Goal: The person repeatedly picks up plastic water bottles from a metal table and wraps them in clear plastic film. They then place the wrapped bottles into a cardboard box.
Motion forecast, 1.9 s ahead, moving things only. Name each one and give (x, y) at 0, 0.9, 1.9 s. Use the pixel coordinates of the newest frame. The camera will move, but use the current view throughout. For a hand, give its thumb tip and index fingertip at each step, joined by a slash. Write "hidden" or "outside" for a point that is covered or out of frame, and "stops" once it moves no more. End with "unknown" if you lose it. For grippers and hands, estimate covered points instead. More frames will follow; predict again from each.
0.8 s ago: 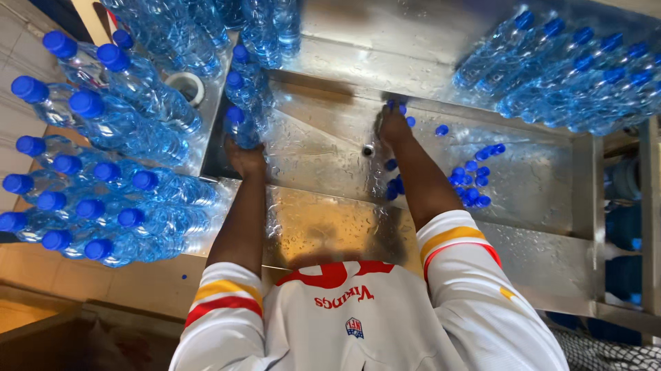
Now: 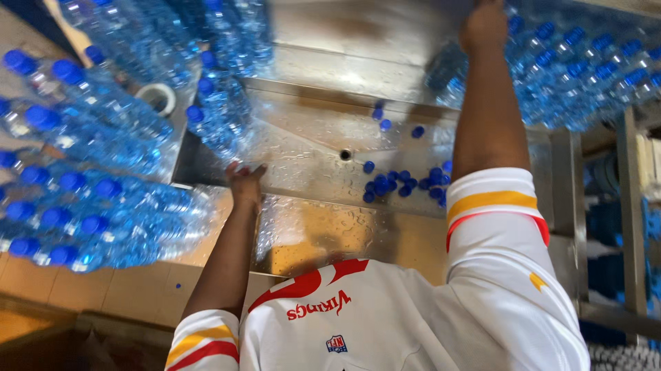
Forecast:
clear water bottle with blue cap: (454, 60) (328, 186) (307, 193)
left hand: (266, 159)/(238, 158) (287, 172)/(300, 180) (281, 202)/(271, 191)
right hand: (472, 23)/(480, 21) (369, 170)/(367, 156) (343, 176)/(345, 188)

